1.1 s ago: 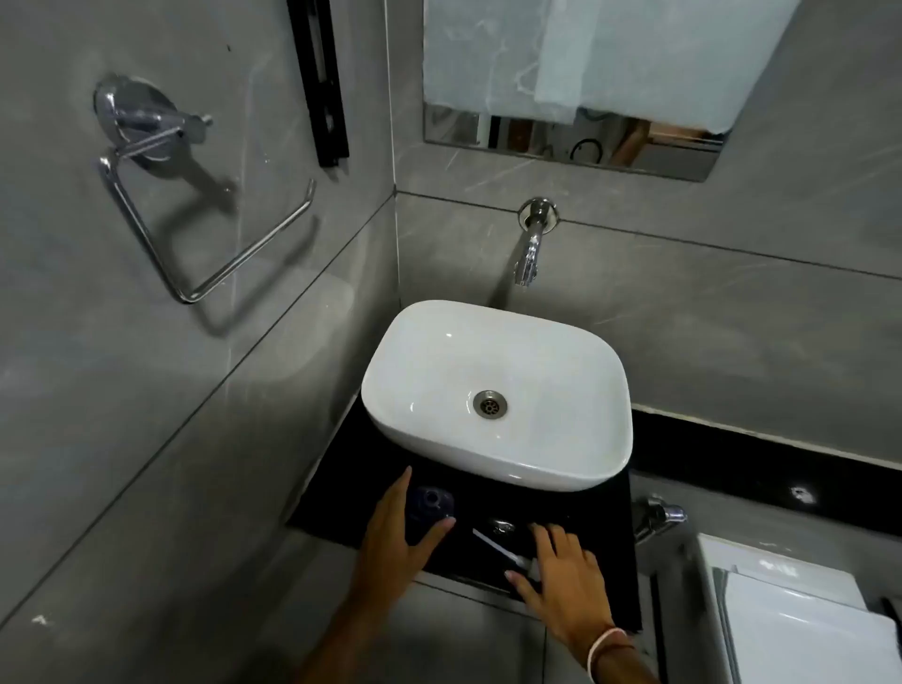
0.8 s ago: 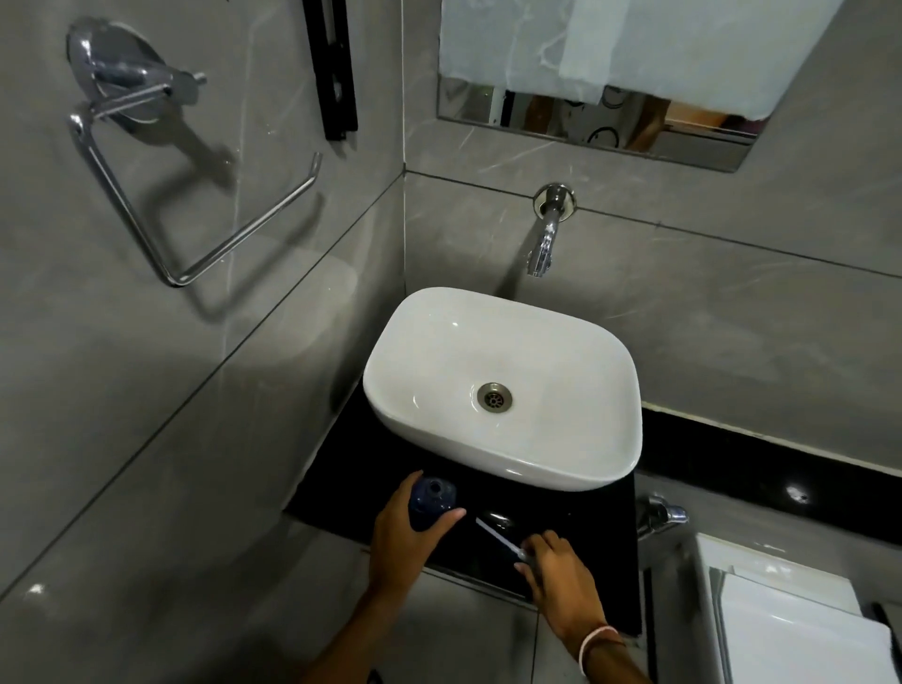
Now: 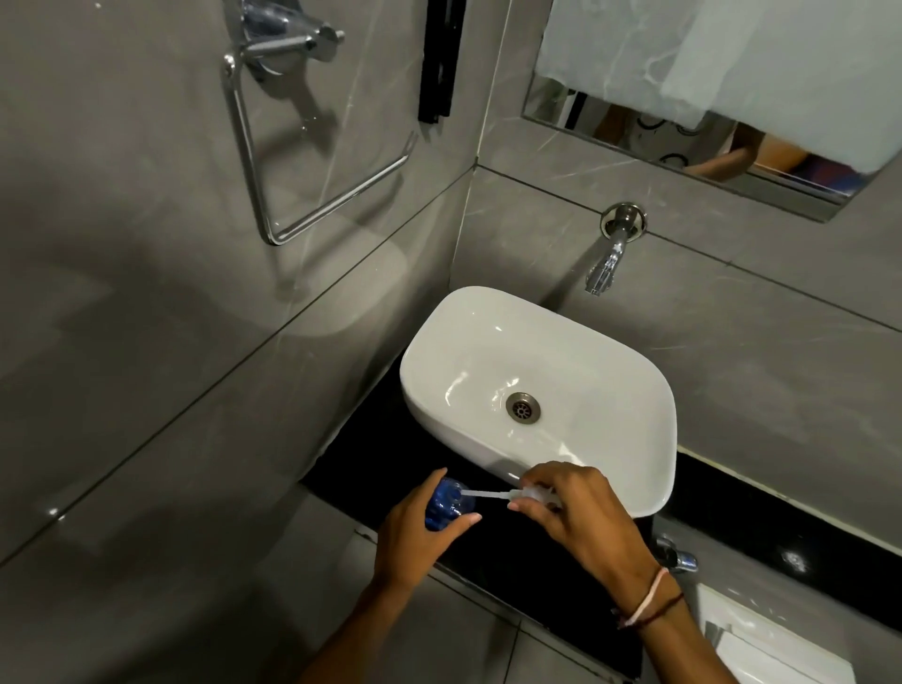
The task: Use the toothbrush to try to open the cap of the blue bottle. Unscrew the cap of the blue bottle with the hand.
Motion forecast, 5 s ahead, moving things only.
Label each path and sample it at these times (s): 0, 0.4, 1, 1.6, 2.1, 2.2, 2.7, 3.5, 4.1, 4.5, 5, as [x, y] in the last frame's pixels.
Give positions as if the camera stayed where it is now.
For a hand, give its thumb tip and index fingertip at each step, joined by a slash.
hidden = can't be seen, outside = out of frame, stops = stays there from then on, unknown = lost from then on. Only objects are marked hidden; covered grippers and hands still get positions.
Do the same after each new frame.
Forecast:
white pump cap with dip tube: [519, 495] [476, 485] [459, 491] [461, 486] [454, 486] [457, 484] [460, 485] [459, 482] [458, 483] [458, 485] [452, 496]
left hand: [479, 518]/[445, 470] [482, 518]/[443, 465] [481, 522]/[441, 468] [481, 523]/[447, 471] [479, 525]/[446, 475] [477, 526]/[446, 470] [475, 523]/[437, 460] [465, 525]/[440, 468] [460, 529]/[439, 475] [458, 533]/[439, 480] [466, 531]/[439, 482]
right hand: [509, 496]/[517, 488] [482, 486]/[469, 469] [476, 491]/[458, 485] [459, 506]/[452, 478] [456, 504]/[456, 460] [453, 509]/[454, 472] [451, 510]/[452, 489] [445, 498]/[441, 481] [445, 496]/[441, 485] [439, 496]/[445, 481] [464, 506]/[434, 479]

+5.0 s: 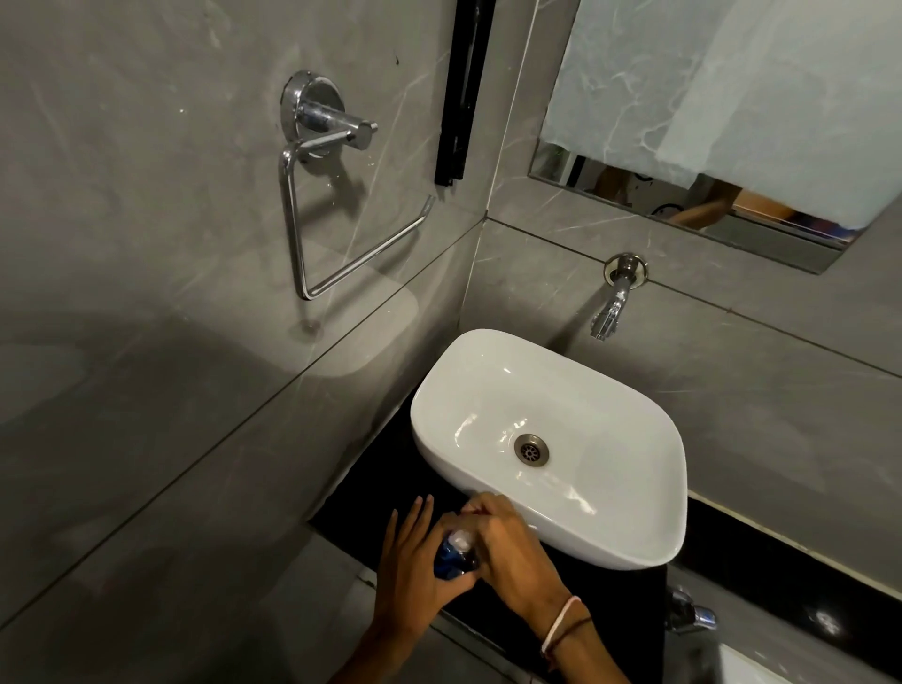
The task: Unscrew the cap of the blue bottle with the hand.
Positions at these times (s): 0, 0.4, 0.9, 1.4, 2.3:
blue bottle: [454, 557] [451, 557] [454, 552] [456, 554] [382, 491]
white pump cap with dip tube: [461, 540] [463, 538] [465, 536] [465, 535] [387, 470]
left hand: [474, 578]/[447, 525] [472, 583]/[447, 525] [475, 578]/[447, 516] [484, 576]/[446, 511] [409, 505]/[361, 456]
right hand: [472, 550]/[443, 522] [445, 546]/[449, 533] [463, 559]/[472, 511] [466, 545]/[475, 512] [426, 490]/[429, 471]

